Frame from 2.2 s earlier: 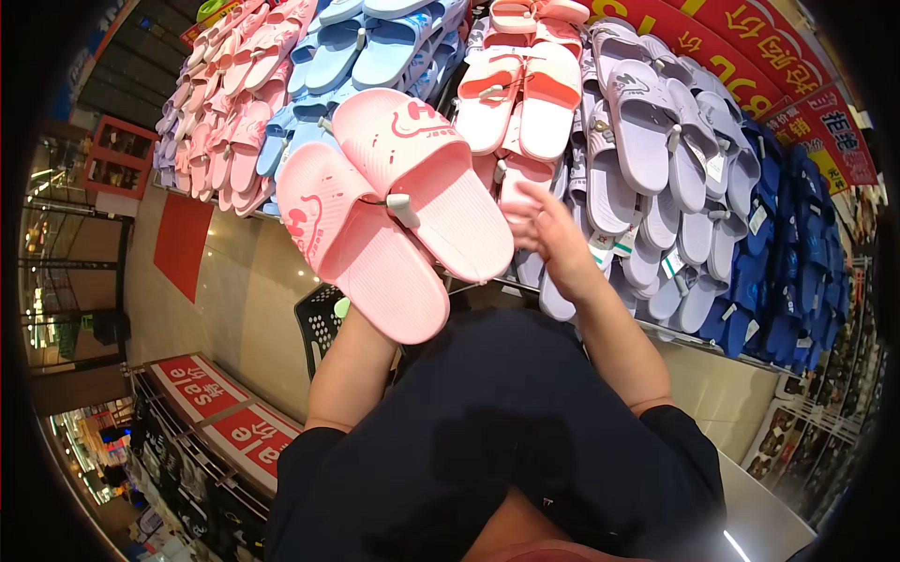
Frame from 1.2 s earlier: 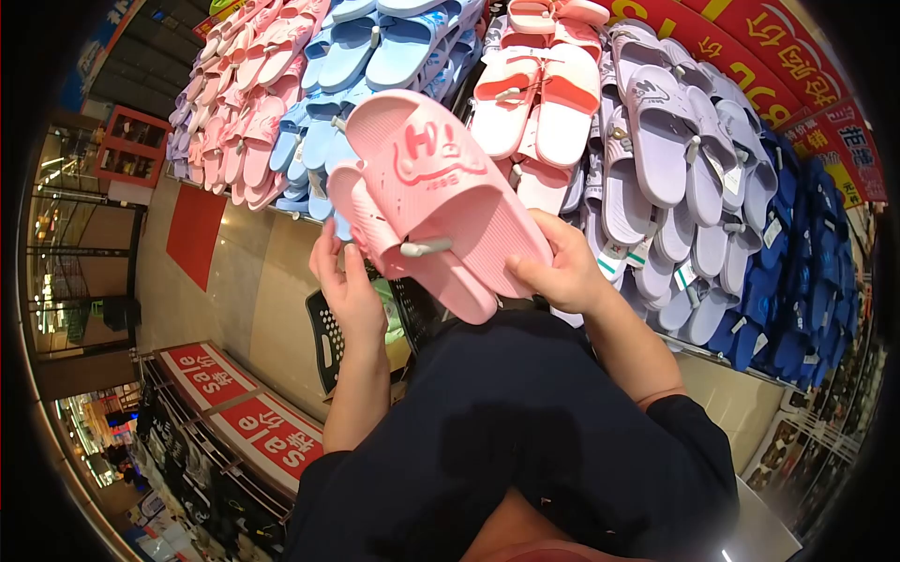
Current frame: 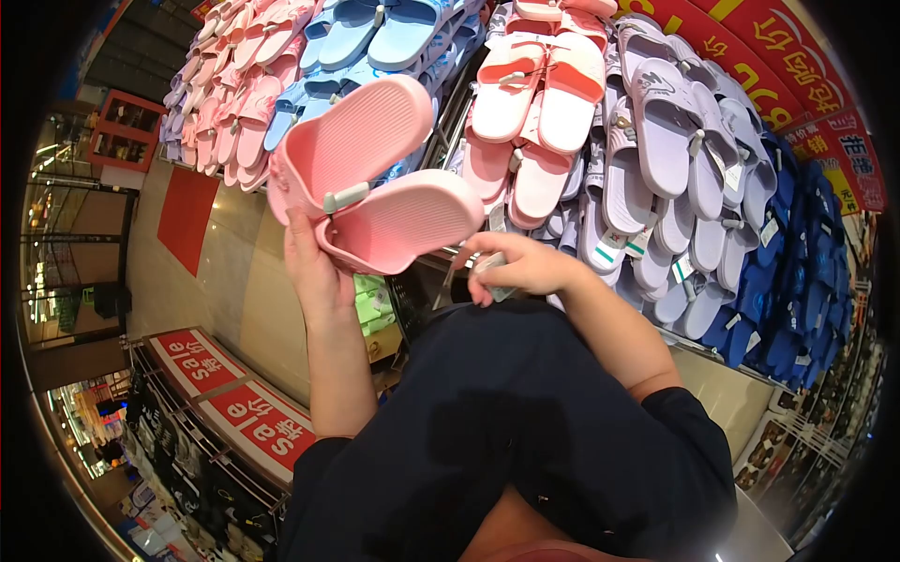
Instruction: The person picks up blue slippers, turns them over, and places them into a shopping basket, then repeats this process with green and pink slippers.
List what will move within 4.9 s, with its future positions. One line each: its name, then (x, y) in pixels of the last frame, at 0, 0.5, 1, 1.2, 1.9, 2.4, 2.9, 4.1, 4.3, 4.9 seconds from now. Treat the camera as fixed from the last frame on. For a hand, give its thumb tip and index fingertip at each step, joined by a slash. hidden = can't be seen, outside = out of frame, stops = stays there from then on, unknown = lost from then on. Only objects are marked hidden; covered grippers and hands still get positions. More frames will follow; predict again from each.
pink bear-print slipper pair: (368, 183) (378, 210) (392, 206) (392, 210) (316, 282) (285, 307) (340, 295) (348, 312) stops
pale pink slipper pair with embossed lettering: (539, 89) (539, 89) (539, 89) (539, 89) (539, 89) (539, 89) (539, 89) (511, 108) (487, 174) (527, 192)
left hand: (288, 212)/(313, 194) (305, 217)/(315, 217) (316, 208)/(329, 212) (317, 211)/(330, 215) (342, 304)/(324, 294) (295, 316)/(292, 309) (366, 311)/(365, 304) (412, 293)/(408, 263) (439, 250)/(380, 182) (473, 232)/(472, 222)
right hand: (478, 281)/(453, 264) (561, 187)/(492, 174) (518, 235)/(500, 184) (519, 230)/(498, 200) (423, 289)/(402, 242) (406, 284)/(393, 266) (453, 252)/(445, 233) (525, 137)/(534, 113) (508, 224)/(503, 187) (534, 245)/(534, 232)

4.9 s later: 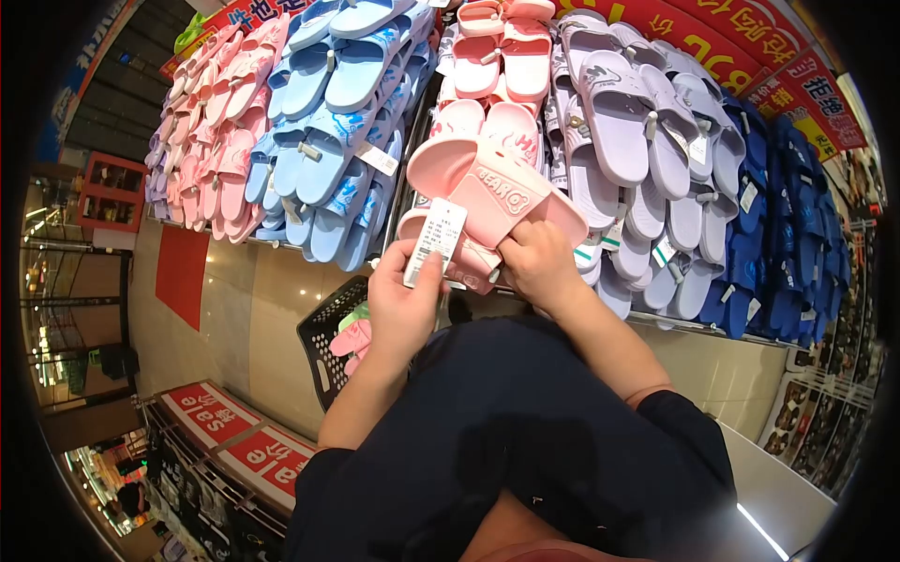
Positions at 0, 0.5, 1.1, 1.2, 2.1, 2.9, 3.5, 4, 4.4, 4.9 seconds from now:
pale pink slipper pair with embossed lettering: (485, 208) (475, 209) (459, 224) (463, 224) (352, 314) (333, 353) (346, 337) stops
pale pink perforated slipper pair: (503, 46) (503, 46) (503, 46) (503, 46) (503, 46) (503, 46) (503, 46) (503, 46) (506, 41) outside
left hand: (438, 255)/(437, 245) (415, 268)/(442, 247) (421, 289)/(427, 269) (409, 286)/(417, 277) (337, 339)/(322, 334) (348, 352)/(347, 349) (397, 330)/(387, 314) (402, 339)/(392, 322) (401, 358)/(391, 345) (401, 329)/(393, 308)
right hand: (503, 256)/(500, 244) (501, 252)/(483, 238) (476, 254)/(452, 232) (482, 255)/(458, 235) (409, 328)/(386, 315) (425, 295)/(409, 285) (503, 178)/(498, 165) (513, 16)/(536, 11) outside/(529, 4) (533, 22)/(572, 12)

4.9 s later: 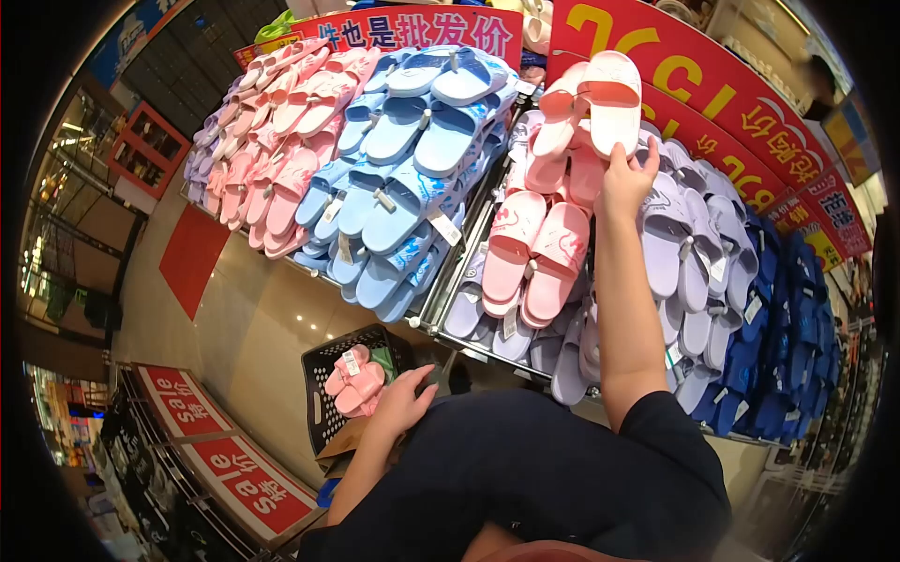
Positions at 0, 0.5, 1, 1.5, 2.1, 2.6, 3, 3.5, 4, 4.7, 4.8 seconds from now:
pale pink perforated slipper pair: (591, 110) (522, 273) (524, 282) (465, 299) (460, 306) (460, 310) (443, 312) (383, 358) (346, 384) (360, 387) (360, 387)
left hand: (436, 389)/(430, 368) (480, 317)/(497, 286) (495, 304)/(491, 284) (456, 311)/(485, 298) (430, 305)/(464, 284) (422, 307)/(453, 284) (412, 315)/(437, 287) (370, 371)/(337, 349) (340, 400)/(334, 387) (406, 397)/(403, 388) (411, 398)/(410, 386)
right hand: (618, 144)/(648, 139) (597, 328)/(603, 288) (570, 355)/(573, 315) (509, 395)/(500, 352) (509, 375)/(509, 351) (514, 371)/(501, 363) (530, 386)/(493, 373) (475, 386)/(454, 376) (480, 362)/(467, 352) (525, 266)/(541, 250) (522, 266)/(540, 247)

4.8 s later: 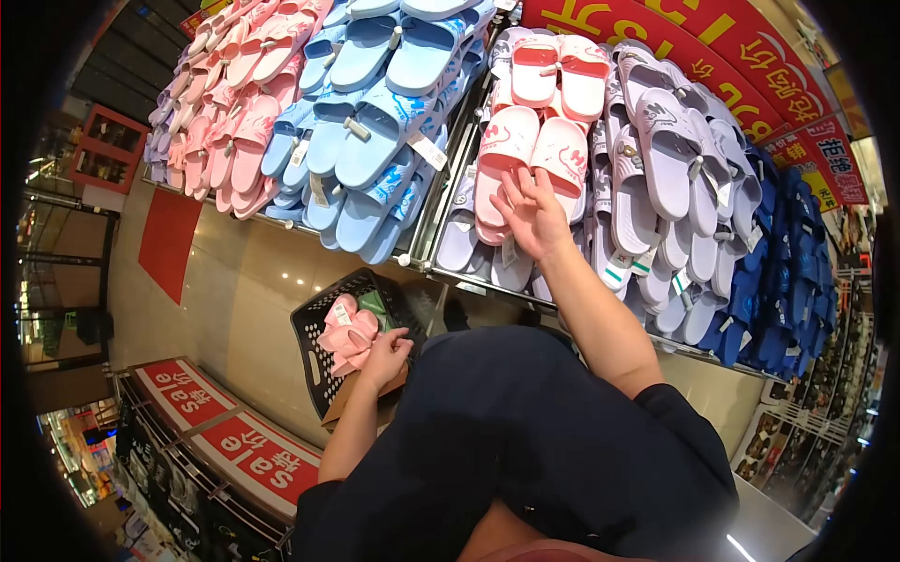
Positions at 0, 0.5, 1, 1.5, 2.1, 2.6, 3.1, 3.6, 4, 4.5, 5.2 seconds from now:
pink bear-print slipper pair: (532, 166) (489, 215) (507, 201) (516, 221) (467, 239) (427, 244) (452, 247) (461, 246) (418, 297) (330, 346) (344, 342)
left hand: (410, 344)/(407, 331) (485, 285)/(479, 241) (472, 233)/(482, 203) (527, 261)/(505, 215) (462, 239)/(493, 221) (429, 247)/(464, 232) (443, 240)/(471, 235) (453, 247)/(461, 226) (418, 312)/(409, 296) (329, 347)/(332, 345) (403, 325)/(402, 324)
right hand: (522, 186)/(537, 166) (497, 319)/(486, 268) (537, 336)/(530, 315) (557, 278)/(567, 225) (575, 255)/(583, 197) (548, 293)/(531, 291) (591, 271)/(563, 280) (550, 282)/(540, 276) (503, 305)/(494, 300) (471, 304)/(459, 290) (534, 238)/(531, 224)

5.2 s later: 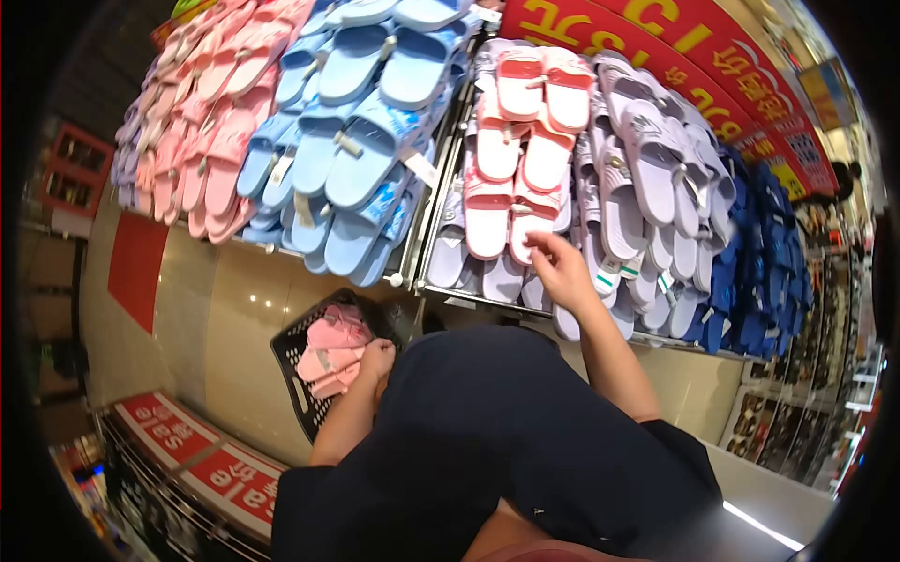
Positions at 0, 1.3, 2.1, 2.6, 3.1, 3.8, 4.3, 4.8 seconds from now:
pink bear-print slipper pair: (543, 87) (539, 74) (544, 233) (532, 258) (537, 281) (463, 334) (483, 331) (497, 316)
left hand: (392, 345)/(391, 344) (430, 344)/(426, 327) (486, 265)/(472, 243) (521, 275)/(475, 227) (444, 262)/(459, 231) (413, 285)/(438, 250) (408, 288)/(438, 250) (427, 283)/(461, 245)
right hand: (534, 251)/(529, 237) (559, 78)/(556, 91) (563, 253)/(558, 239) (530, 306)/(533, 300) (600, 285)/(600, 248) (540, 282)/(542, 211) (575, 281)/(538, 299) (577, 260)/(542, 275)

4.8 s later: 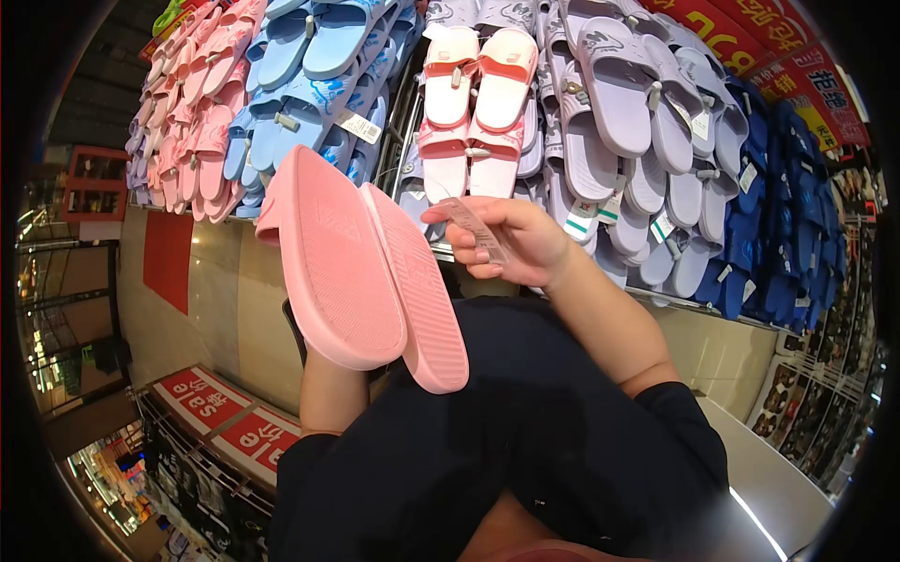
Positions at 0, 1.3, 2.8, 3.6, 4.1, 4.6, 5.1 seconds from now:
pink bear-print slipper pair: (363, 267) (319, 315) (311, 319) stops
pale pink slipper pair with square logo: (478, 77) (478, 77) (473, 172) (465, 161) (467, 168) (473, 168) (482, 171)
left hand: (305, 239)/(342, 200) (343, 330)/(340, 324) (374, 223)/(367, 202) (427, 262)/(418, 209) (432, 267)/(421, 206) (442, 266)/(431, 202) (417, 247)/(416, 234)
right hand: (474, 200)/(431, 220) (431, 207)/(425, 206) (483, 217)/(474, 176) (481, 226)/(469, 175) (476, 227)/(465, 179) (480, 228)/(471, 181) (481, 231)/(478, 195)

